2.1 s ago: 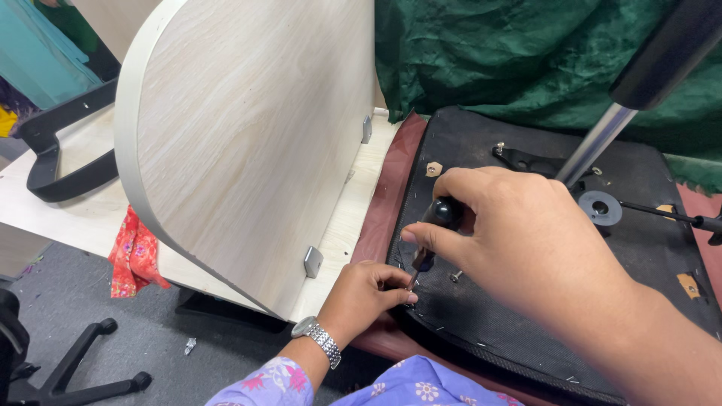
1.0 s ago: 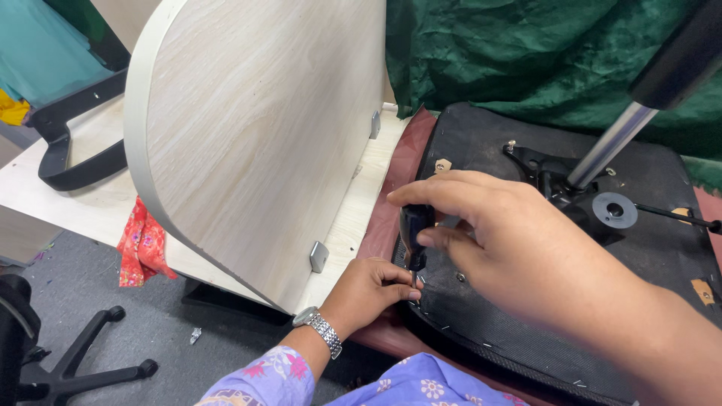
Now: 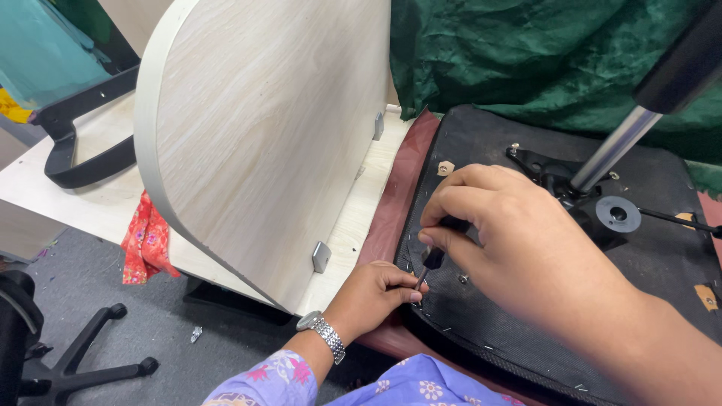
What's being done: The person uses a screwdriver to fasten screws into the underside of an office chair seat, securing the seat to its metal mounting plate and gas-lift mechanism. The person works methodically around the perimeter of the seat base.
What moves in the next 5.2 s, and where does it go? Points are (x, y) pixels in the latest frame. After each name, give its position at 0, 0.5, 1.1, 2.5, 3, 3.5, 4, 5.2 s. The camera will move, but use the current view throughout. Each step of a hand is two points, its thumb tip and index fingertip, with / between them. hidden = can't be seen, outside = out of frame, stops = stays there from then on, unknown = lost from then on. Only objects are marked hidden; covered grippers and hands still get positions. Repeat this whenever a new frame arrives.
black-handled screwdriver: (438, 250) (437, 236) (430, 240) (426, 238) (434, 236) (449, 246) (439, 257) (436, 248)
right hand: (430, 241)/(434, 224) (428, 233)/(438, 194) (414, 234)/(428, 205) (436, 229)/(413, 206) (426, 232)/(408, 178) (447, 238)/(486, 224) (428, 255)/(444, 229) (453, 244)/(429, 224)

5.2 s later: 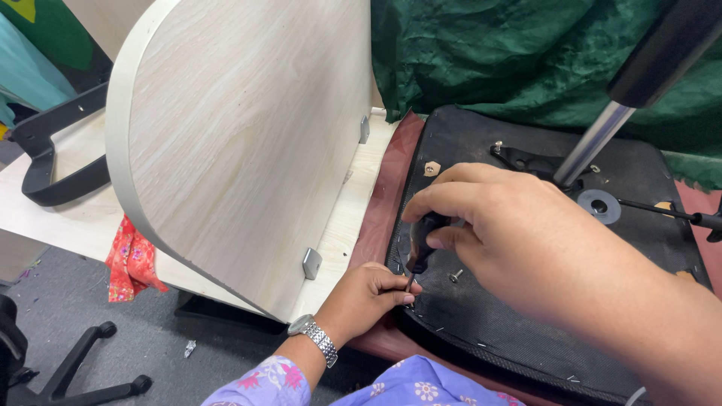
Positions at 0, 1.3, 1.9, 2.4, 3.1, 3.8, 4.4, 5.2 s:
black-handled screwdriver: (422, 246) (437, 243) (439, 244) (437, 248) (435, 252) (434, 242) (437, 247) (442, 251)
right hand: (438, 241)/(414, 222) (432, 239)/(413, 185) (425, 244)/(411, 202) (428, 237)/(455, 220) (432, 243)/(480, 232) (408, 244)/(411, 191) (437, 236)/(472, 228) (422, 241)/(447, 204)

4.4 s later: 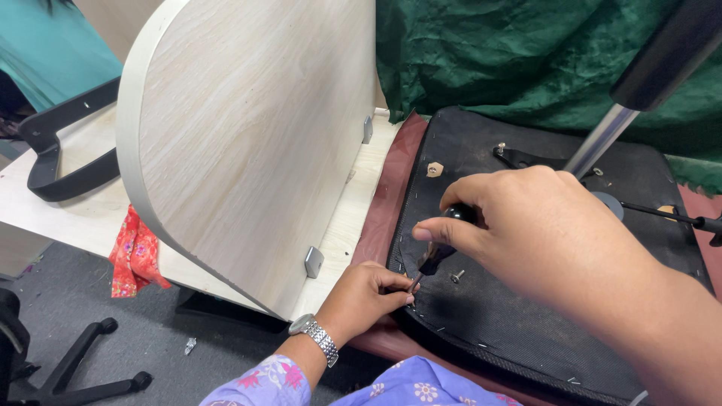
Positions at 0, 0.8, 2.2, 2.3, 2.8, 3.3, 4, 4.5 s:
black-handled screwdriver: (440, 246) (445, 250) (454, 262) (445, 256) (446, 263) (448, 250) stops
right hand: (440, 236)/(474, 228) (425, 240)/(449, 204) (420, 259)/(436, 217) (448, 282)/(440, 241) (441, 241)/(492, 244) (430, 239)/(472, 215) (441, 245)/(490, 237) (434, 247)/(480, 225)

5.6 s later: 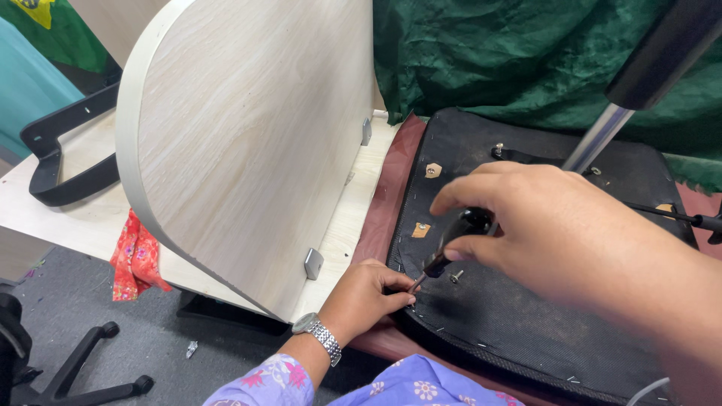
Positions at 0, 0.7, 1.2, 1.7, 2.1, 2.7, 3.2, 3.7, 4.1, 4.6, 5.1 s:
black-handled screwdriver: (450, 246) (457, 262) (451, 261) (444, 246) (444, 256) (438, 252) (432, 250) (437, 249) (439, 249) (435, 246) (435, 241)
right hand: (433, 252)/(428, 206) (437, 267)/(428, 225) (449, 277)/(442, 241) (444, 257)/(429, 213) (435, 239)/(489, 233) (421, 250)/(460, 225) (436, 257)/(414, 230) (417, 247)/(452, 214) (438, 234)/(479, 221) (452, 240)/(432, 224) (418, 252)/(418, 195)

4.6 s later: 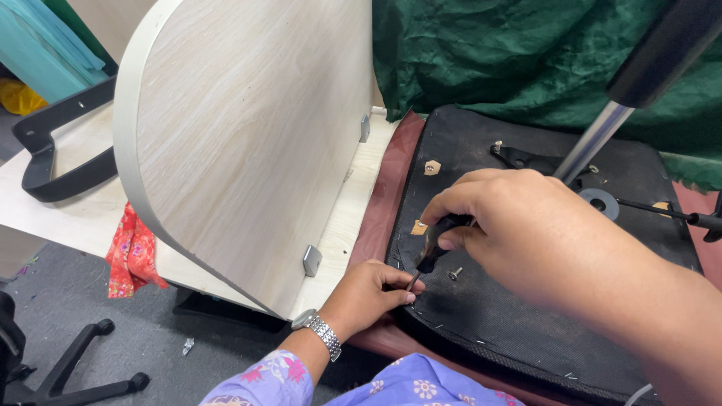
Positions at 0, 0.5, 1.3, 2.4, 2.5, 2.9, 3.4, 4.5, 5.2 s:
black-handled screwdriver: (435, 245) (436, 239) (441, 247) (439, 249) (440, 248) (439, 251) (445, 257) (433, 251) (436, 250)
left hand: (414, 297)/(419, 288) (413, 297)/(418, 290) (411, 297)/(419, 289) (412, 299)/(421, 289) (410, 300)/(419, 290) (415, 302)/(420, 290) (437, 289)/(439, 275) (450, 272)/(446, 281) (411, 298)/(405, 292)
right hand: (452, 239)/(433, 223) (419, 250)/(419, 194) (440, 258)/(437, 215) (452, 247)/(482, 228) (444, 240)/(501, 237) (432, 218)/(489, 231) (429, 226)/(472, 227) (431, 267)/(413, 237) (425, 246)/(446, 237)

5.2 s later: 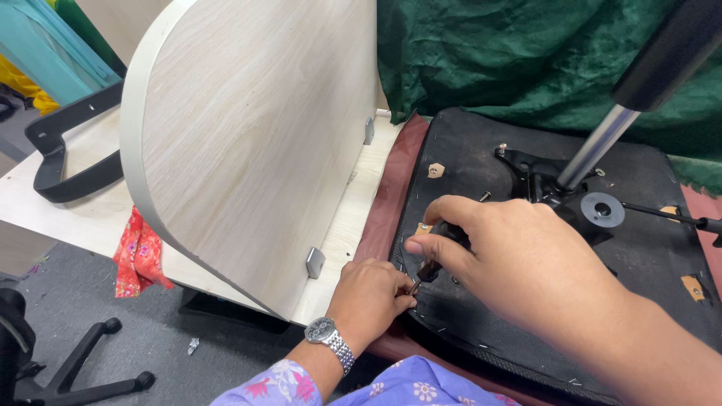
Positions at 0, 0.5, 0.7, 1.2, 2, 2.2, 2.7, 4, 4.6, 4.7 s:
right hand: (427, 251)/(448, 241) (427, 246)/(459, 236) (434, 244)/(474, 237) (413, 257)/(432, 228) (417, 255)/(448, 230) (431, 250)/(479, 247) (419, 252)/(431, 224) (429, 242)/(482, 241) (425, 259)/(439, 235) (434, 259)/(468, 249)

